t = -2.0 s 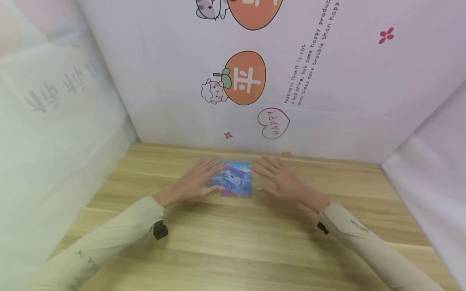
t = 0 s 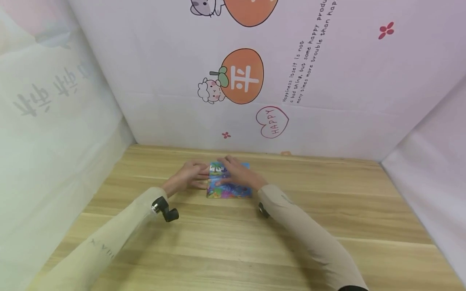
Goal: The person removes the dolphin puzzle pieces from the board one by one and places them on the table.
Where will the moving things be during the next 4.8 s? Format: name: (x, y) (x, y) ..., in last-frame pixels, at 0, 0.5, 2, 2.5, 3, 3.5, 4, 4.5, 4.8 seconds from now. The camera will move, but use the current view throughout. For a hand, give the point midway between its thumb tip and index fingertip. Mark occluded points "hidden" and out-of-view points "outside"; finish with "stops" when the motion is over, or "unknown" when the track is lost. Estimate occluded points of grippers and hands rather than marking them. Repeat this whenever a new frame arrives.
palm tree puzzle piece: (216, 168) (216, 168) (216, 169) (216, 169) (218, 166) (238, 160) (258, 166) (265, 172) (262, 172)
left hand: (211, 166) (214, 170) (216, 176) (216, 175) (216, 175) (215, 175) (214, 172) stops
right hand: (221, 172) (220, 173) (218, 175) (222, 169) (226, 163) (243, 158) (265, 163) (270, 169) (268, 171)

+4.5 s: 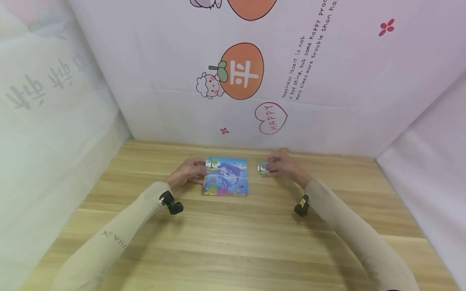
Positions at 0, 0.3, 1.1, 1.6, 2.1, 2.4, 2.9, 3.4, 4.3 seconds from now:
right hand: (268, 166) (266, 167) (268, 168) (270, 166) (268, 155) (259, 155) (242, 157) (227, 168) (228, 168)

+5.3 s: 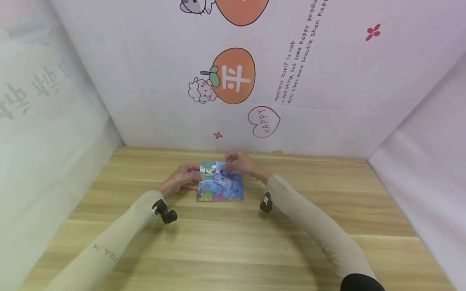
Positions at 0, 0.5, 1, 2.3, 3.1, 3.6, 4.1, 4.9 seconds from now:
purple dolphin head puzzle piece: (223, 167) (233, 166) (254, 164) (272, 173) stops
right hand: (229, 165) (241, 161) (262, 160) (282, 172) (279, 170) (276, 170) (267, 163) (242, 168)

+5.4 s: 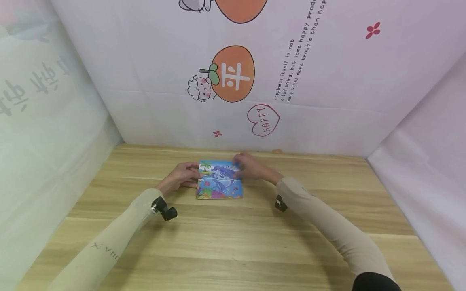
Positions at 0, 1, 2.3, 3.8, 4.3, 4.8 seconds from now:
blue sky corner puzzle piece: (234, 167) (235, 167) (234, 167) (252, 160) (274, 159) (288, 167)
right hand: (238, 170) (236, 172) (236, 170) (259, 157) (281, 156) (297, 162)

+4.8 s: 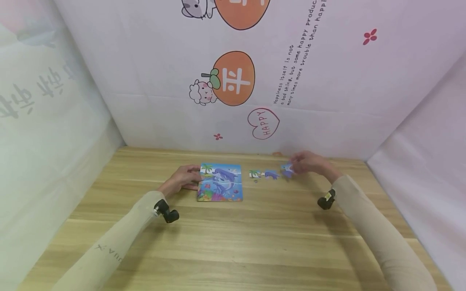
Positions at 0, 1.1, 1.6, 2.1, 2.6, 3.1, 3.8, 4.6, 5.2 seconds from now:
right hand: (296, 165) (295, 174) (293, 173) (289, 166) (265, 164) (236, 173) (213, 181) (213, 183) (216, 178)

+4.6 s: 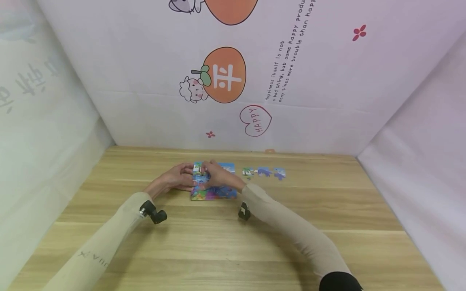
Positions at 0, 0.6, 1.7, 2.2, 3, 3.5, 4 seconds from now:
light blue sea puzzle piece: (200, 179) (201, 178) (220, 174) (241, 177) (252, 186) stops
right hand: (206, 181) (208, 176) (231, 165) (251, 173) (263, 183) stops

